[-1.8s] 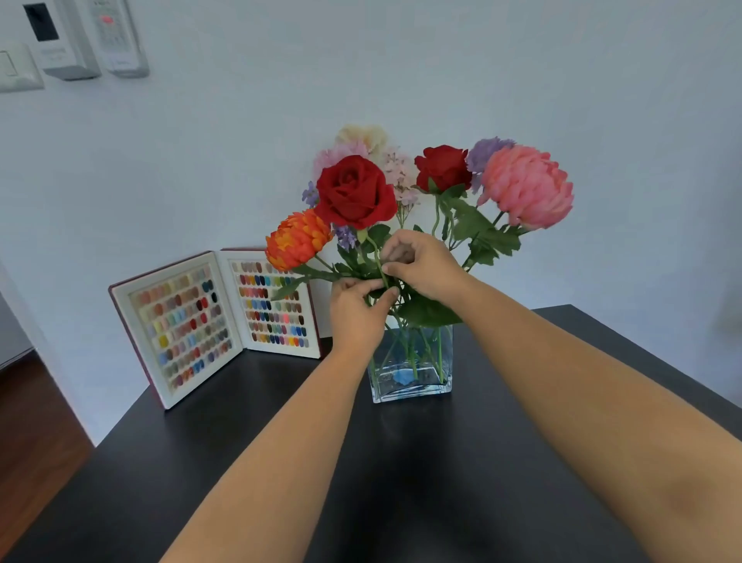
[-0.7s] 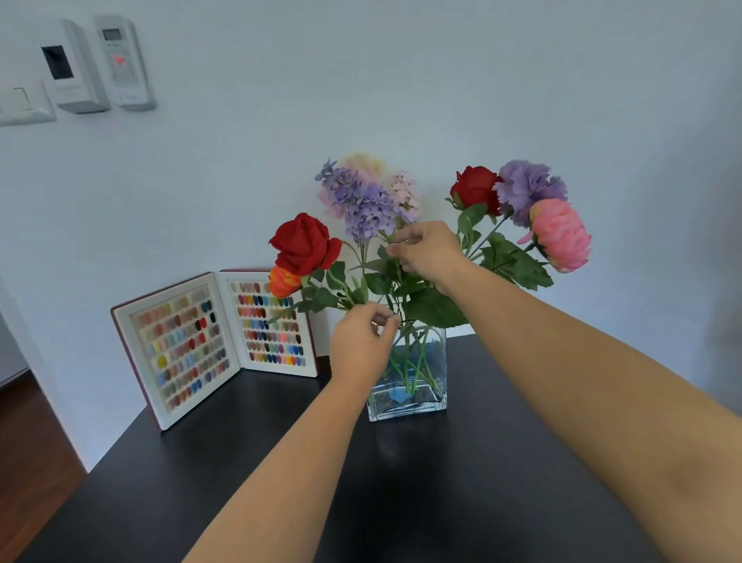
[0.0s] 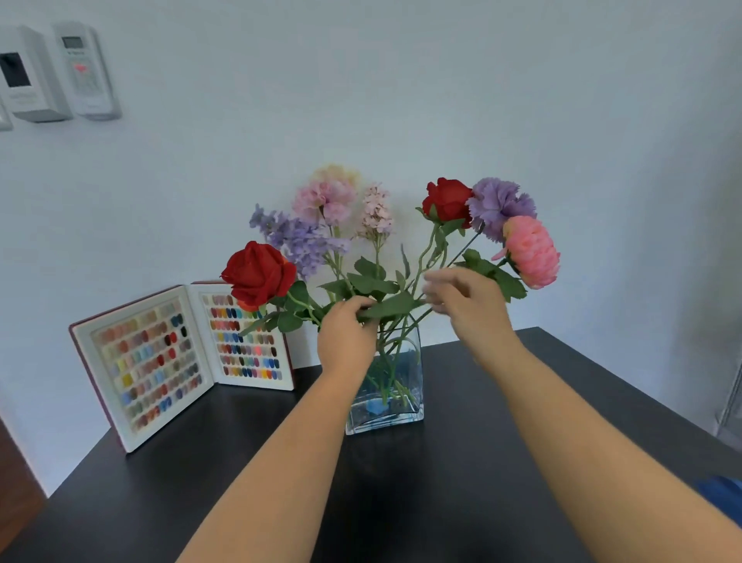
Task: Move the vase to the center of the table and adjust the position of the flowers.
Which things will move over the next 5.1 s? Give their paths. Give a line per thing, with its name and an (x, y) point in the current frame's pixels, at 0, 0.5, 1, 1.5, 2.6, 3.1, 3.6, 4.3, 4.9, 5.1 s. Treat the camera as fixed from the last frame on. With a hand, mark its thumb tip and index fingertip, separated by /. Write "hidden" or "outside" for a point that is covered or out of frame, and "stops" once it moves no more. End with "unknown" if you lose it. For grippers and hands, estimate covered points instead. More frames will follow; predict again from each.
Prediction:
large red rose: (259, 275) (259, 275) (259, 275) (259, 275) (259, 275) (259, 275) (252, 295) (383, 233) (405, 237) (407, 236)
orange flower: (248, 304) (248, 304) (248, 304) (248, 304) (248, 304) (248, 304) (274, 263) (353, 216) (370, 219) (371, 219)
purple lilac sprig: (298, 238) (278, 241) (305, 218) (252, 242) (95, 111) outside (101, 228) (185, 174) (201, 124) (231, 119)
small red rose: (448, 201) (448, 201) (429, 204) (440, 195) (450, 220) stops
purple carnation: (500, 204) (500, 204) (472, 189) (504, 179) (502, 213) stops
pink peony: (531, 251) (531, 251) (491, 219) (483, 203) (512, 252) stops
left hand: (373, 315)/(375, 302) (361, 310)/(363, 309) (371, 291)/(376, 276) (334, 268)/(335, 275) (258, 172)/(262, 166) (125, 209)/(136, 211) (185, 298)/(192, 286) (267, 247)/(270, 226) (284, 195)/(283, 173) (299, 205)/(296, 183)
right hand: (435, 287)/(421, 280) (403, 301)/(417, 297) (394, 288)/(403, 286) (413, 279)/(417, 282) (401, 335)/(415, 343) (285, 340)/(291, 294) (296, 330)/(305, 295) (385, 282)/(389, 284) (394, 285)/(399, 291) (395, 285)/(400, 291)

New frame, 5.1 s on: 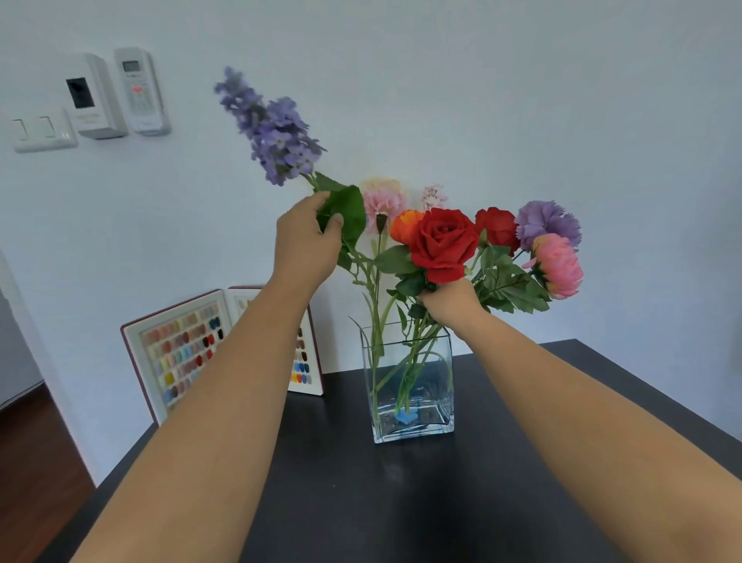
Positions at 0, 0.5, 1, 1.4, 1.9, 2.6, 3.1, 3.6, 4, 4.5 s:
large red rose: (444, 244) (443, 243) (432, 236) (417, 237) (463, 255) (394, 218) (382, 228) (384, 228) (367, 232) (372, 229)
orange flower: (406, 226) (402, 230) (390, 228) (370, 230) (358, 234) (358, 234) (345, 235) (346, 234) (333, 241) (338, 240)
purple lilac sprig: (274, 131) (344, 224) (348, 240) (310, 258) (311, 252) stops
small red rose: (497, 229) (497, 229) (497, 229) (497, 229) (497, 229) (497, 229) (497, 229) (497, 229) (497, 229) (450, 213)
purple carnation: (547, 222) (547, 222) (547, 222) (547, 222) (547, 222) (547, 222) (547, 222) (547, 222) (547, 222) (502, 184)
pink peony: (556, 265) (556, 265) (556, 265) (556, 265) (556, 265) (556, 265) (556, 265) (556, 265) (556, 265) (520, 217)
left hand: (335, 213)/(332, 191) (368, 295)/(372, 273) (377, 307)/(381, 283) (361, 317)/(364, 297) (364, 345)/(357, 320) (362, 318)/(355, 307) (390, 309)/(383, 303) (392, 306)/(388, 313) (386, 305)/(379, 316) (383, 308)/(378, 311)
right hand: (427, 292)/(433, 298) (424, 293)/(426, 295) (415, 286)/(418, 281) (395, 295)/(397, 281) (409, 325)/(414, 294) (392, 264)/(397, 268) (377, 273)/(394, 291) (387, 285)/(385, 264) (469, 326)/(487, 315) (448, 279)/(443, 288)

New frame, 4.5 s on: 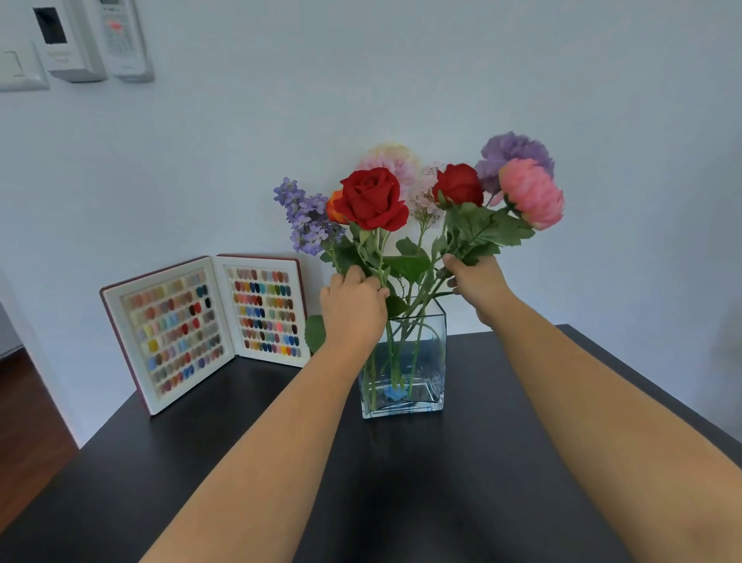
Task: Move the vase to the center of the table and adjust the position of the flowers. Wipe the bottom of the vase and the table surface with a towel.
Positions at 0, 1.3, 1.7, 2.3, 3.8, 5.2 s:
large red rose: (372, 199) (362, 200) (371, 202) (330, 238) stops
orange flower: (336, 208) (332, 219) (335, 212) (356, 215) stops
small red rose: (458, 185) hidden hidden (393, 193) stops
purple carnation: (514, 157) (433, 157) (458, 164) (494, 212) stops
pink peony: (531, 193) (433, 197) (445, 207) (554, 169) (469, 163) (469, 163)
blue towel: (724, 528) (724, 528) (724, 528) (724, 528) (724, 528) outside
left hand: (379, 284)/(373, 287) (380, 281)/(373, 284) (386, 284)/(381, 290) (393, 294)/(388, 290) (417, 373)/(429, 366) (715, 535)/(714, 528)
right hand: (448, 257)/(443, 265) (407, 280)/(408, 280) (427, 289)/(432, 285) (474, 245)/(460, 246) (502, 374)/(487, 365) outside

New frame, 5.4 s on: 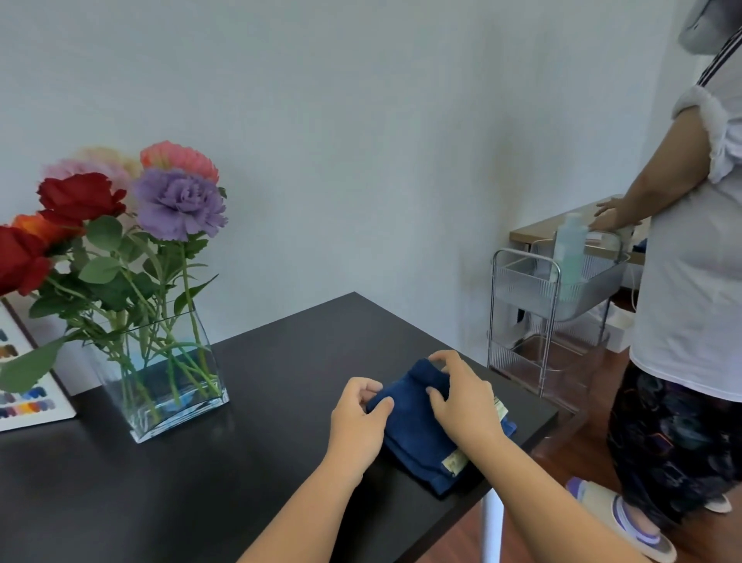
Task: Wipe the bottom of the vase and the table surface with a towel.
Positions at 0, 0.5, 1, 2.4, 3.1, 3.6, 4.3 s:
blue towel: (422, 424) (287, 357) (181, 363) (133, 375) (169, 408) (234, 389) (186, 405)
left hand: (390, 399)/(386, 389) (293, 346)/(289, 330) (98, 378)/(93, 374) (93, 338)/(102, 338) (88, 336)/(102, 337) (92, 338)/(101, 337) (97, 337)/(103, 338)
right hand: (437, 387)/(429, 360) (281, 381)/(312, 344) (219, 356)/(212, 324) (170, 377)/(144, 383) (170, 441)/(134, 450) (239, 403)/(210, 406) (224, 410)/(194, 419)

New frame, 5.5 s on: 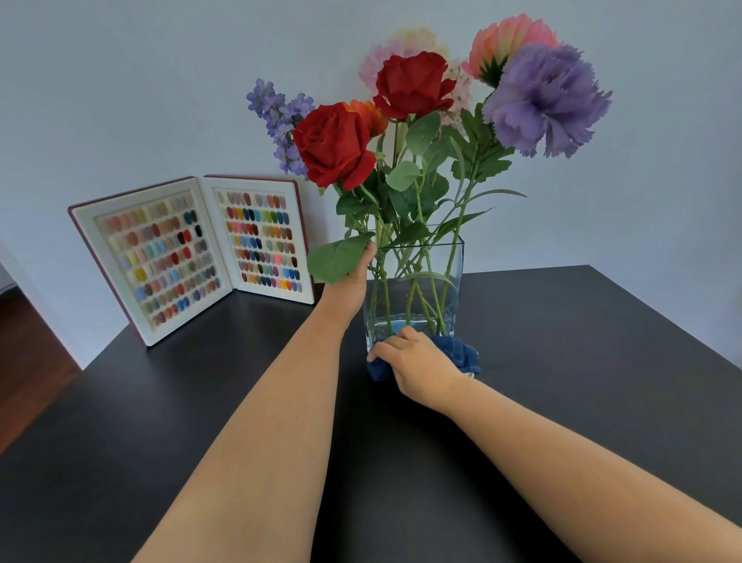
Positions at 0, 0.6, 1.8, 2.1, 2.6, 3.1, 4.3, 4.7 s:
blue towel: (435, 356) (463, 358) (479, 362) (463, 338) (389, 316) (433, 289) (442, 338) (464, 284)
right hand: (400, 359)/(370, 352) (432, 357)/(401, 352) (445, 357)/(416, 345) (473, 323)/(449, 309) (393, 327)/(367, 321) (450, 270)/(424, 266) (458, 348)/(435, 341) (488, 270)/(463, 267)

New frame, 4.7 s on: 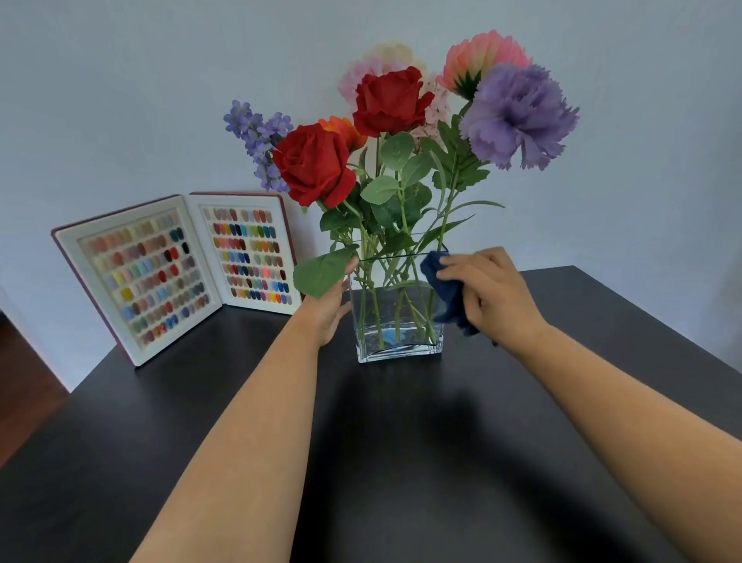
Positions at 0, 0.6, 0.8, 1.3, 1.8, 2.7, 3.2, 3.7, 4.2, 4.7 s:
blue towel: (448, 290) (430, 362) (426, 356) (364, 318) (369, 310) (402, 291) (402, 356) (418, 340) (449, 284) (444, 362)
left hand: (359, 257)/(352, 251) (357, 255)/(349, 250) (356, 255)/(350, 251) (360, 260)/(360, 267) (360, 262)/(362, 264) (360, 258)/(356, 253) stops
right hand: (470, 276)/(446, 273) (445, 361)/(419, 359) (441, 347)/(414, 345) (388, 335)/(360, 323) (387, 294)/(362, 291) (423, 279)/(401, 273) (420, 359)/(400, 352) (436, 342)/(415, 333) (473, 274)/(449, 265) (444, 365)/(418, 359)

